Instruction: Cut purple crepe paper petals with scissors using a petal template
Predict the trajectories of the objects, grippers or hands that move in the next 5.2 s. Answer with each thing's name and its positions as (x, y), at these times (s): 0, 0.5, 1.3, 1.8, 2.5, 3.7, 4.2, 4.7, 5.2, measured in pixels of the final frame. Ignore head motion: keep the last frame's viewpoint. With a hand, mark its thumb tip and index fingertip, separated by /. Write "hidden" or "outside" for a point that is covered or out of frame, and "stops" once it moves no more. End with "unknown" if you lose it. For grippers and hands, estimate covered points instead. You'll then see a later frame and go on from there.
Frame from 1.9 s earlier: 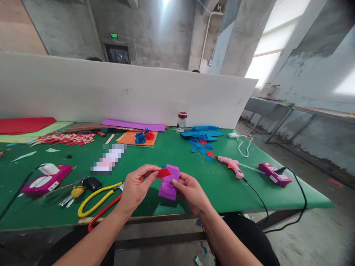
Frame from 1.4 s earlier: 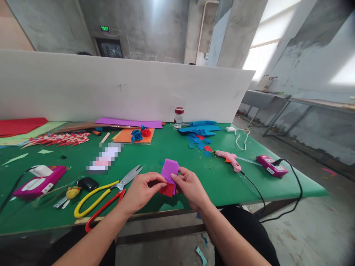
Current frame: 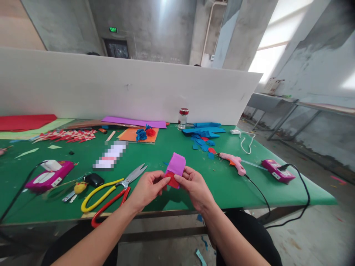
red and yellow handled scissors: (122, 185) (122, 185) (122, 185) (122, 185) (122, 185) (123, 186) (136, 199) (154, 217) (158, 213)
folded purple crepe paper: (176, 166) (173, 164) (158, 180) (155, 180) (155, 178) (171, 174) (175, 170) stops
red petal template: (172, 180) (173, 174) (172, 184) (168, 187) (168, 183) (180, 178) (184, 176) stops
left hand: (172, 177)/(168, 186) (173, 174)/(172, 182) (166, 179)/(164, 177) (164, 181)/(161, 181) (166, 180)/(162, 178) (116, 192)/(114, 191) unknown
right hand: (175, 175)/(173, 168) (173, 173)/(171, 172) (170, 182)/(173, 181) (165, 185)/(168, 185) (168, 179)/(164, 181) (177, 176)/(176, 176) (182, 173)/(182, 173) stops

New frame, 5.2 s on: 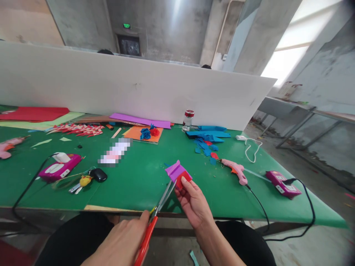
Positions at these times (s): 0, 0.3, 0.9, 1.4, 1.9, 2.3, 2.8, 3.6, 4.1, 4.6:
red and yellow handled scissors: (155, 215) (157, 213) (157, 211) (158, 210) (159, 209) (159, 209) (159, 210) (160, 212) (160, 210) (147, 188)
folded purple crepe paper: (176, 171) (171, 175) (168, 181) (169, 180) (170, 180) (170, 180) (170, 180) (168, 182) (169, 182) (172, 192)
red petal template: (184, 180) (180, 181) (179, 186) (180, 186) (180, 186) (180, 186) (180, 185) (180, 185) (179, 185) (171, 202)
left hand: (150, 243)/(153, 236) (151, 242)/(152, 237) (149, 236)/(151, 230) (146, 240)/(151, 228) (143, 237)/(153, 225) (144, 232)/(154, 223) (145, 233)/(155, 223) (152, 238)/(155, 228) (159, 224)/(157, 230) (152, 200)/(148, 197)
right hand: (182, 177)/(182, 178) (179, 180)/(178, 179) (176, 184)/(173, 181) (177, 183)/(174, 181) (178, 184)/(175, 180) (178, 184)/(175, 180) (178, 184)/(175, 180) (178, 183)/(175, 181) (176, 182)/(175, 183) (168, 200)/(167, 201)

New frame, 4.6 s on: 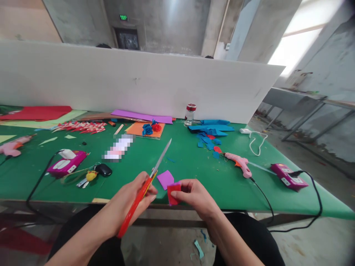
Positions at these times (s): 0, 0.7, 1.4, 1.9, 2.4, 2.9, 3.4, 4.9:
red and yellow handled scissors: (150, 181) (152, 173) (164, 187) (172, 195) (172, 195) (172, 196) (173, 198) (153, 179)
folded purple crepe paper: (175, 185) (172, 172) (195, 164) (190, 167) (189, 167) (189, 167) (188, 169) (167, 176)
red petal template: (174, 194) (173, 179) (196, 170) (196, 172) (196, 172) (196, 172) (195, 172) (172, 182)
left hand: (156, 192)/(152, 190) (168, 178)/(159, 176) unknown
right hand: (171, 193)/(170, 193) (173, 180)/(169, 175) (194, 168)/(192, 167) (190, 170)/(188, 167) (190, 169)/(188, 168) (191, 170)/(189, 169) (190, 170)/(188, 168) (172, 183)/(169, 179)

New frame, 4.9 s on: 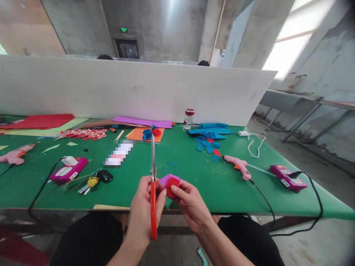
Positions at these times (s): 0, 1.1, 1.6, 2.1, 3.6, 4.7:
red and yellow handled scissors: (154, 183) hidden hidden (173, 214) hidden (170, 198)
folded purple crepe paper: (167, 180) (197, 166) (195, 167) (195, 167) (194, 168) (189, 170)
red petal template: (172, 186) (200, 166) (198, 167) (198, 167) (198, 168) (194, 173)
right hand: (172, 187)/(169, 183) (194, 166)/(196, 170) (193, 167)/(195, 171) (193, 167)/(195, 172) (194, 167)/(197, 174) (191, 173)/(190, 170)

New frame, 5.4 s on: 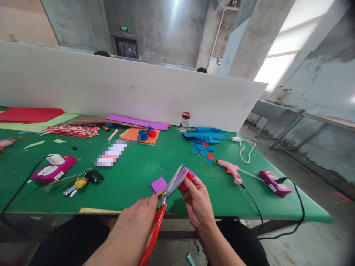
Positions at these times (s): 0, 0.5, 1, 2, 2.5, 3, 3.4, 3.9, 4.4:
red and yellow handled scissors: (163, 201) (162, 201) (163, 203) (155, 205) (151, 206) (152, 206) (150, 208) (156, 200) (162, 190)
folded purple crepe paper: (183, 174) (183, 174) (185, 174) (178, 182) (177, 185) (177, 187) (177, 189) (171, 196) (165, 207)
red petal template: (188, 177) (188, 178) (188, 178) (175, 191) (174, 198) (173, 198) (173, 200) (169, 209) (163, 220)
left hand: (149, 221)/(160, 205) (150, 217)/(159, 209) (151, 218)/(157, 214) unknown
right hand: (184, 177)/(183, 172) (184, 177)/(183, 173) (185, 176)/(184, 172) (174, 187)/(173, 185) (173, 192)/(174, 193) (173, 194)/(173, 193) (173, 196)/(174, 195) (167, 206)/(170, 204) (160, 216)/(164, 218)

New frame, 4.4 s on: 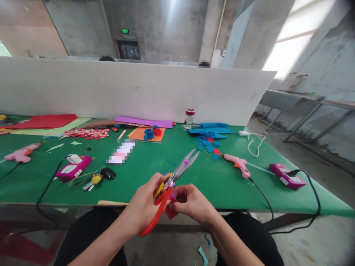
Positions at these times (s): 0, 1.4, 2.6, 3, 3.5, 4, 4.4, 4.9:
red and yellow handled scissors: (169, 183) (162, 198) (166, 194) (165, 195) (162, 199) (158, 185) (173, 156) (163, 162)
folded purple crepe paper: (172, 197) (185, 172) (182, 174) (182, 175) (181, 177) (189, 172) (185, 164) (171, 172)
red petal template: (171, 209) (191, 176) (189, 179) (189, 179) (188, 180) (186, 177) (184, 167) (171, 179)
left hand: (172, 199)/(167, 192) (156, 215)/(160, 201) (154, 209)/(160, 205) (155, 208)/(161, 205) (150, 215)/(157, 211) (156, 195)/(156, 192) (182, 171)/(177, 165) (170, 173)/(165, 168)
right hand: (169, 206)/(172, 207) (187, 171)/(185, 173) (184, 175)/(182, 175) (183, 175)/(183, 177) (181, 178)/(181, 179) (182, 174)/(182, 175) (184, 165)/(184, 166) (171, 175)/(170, 175)

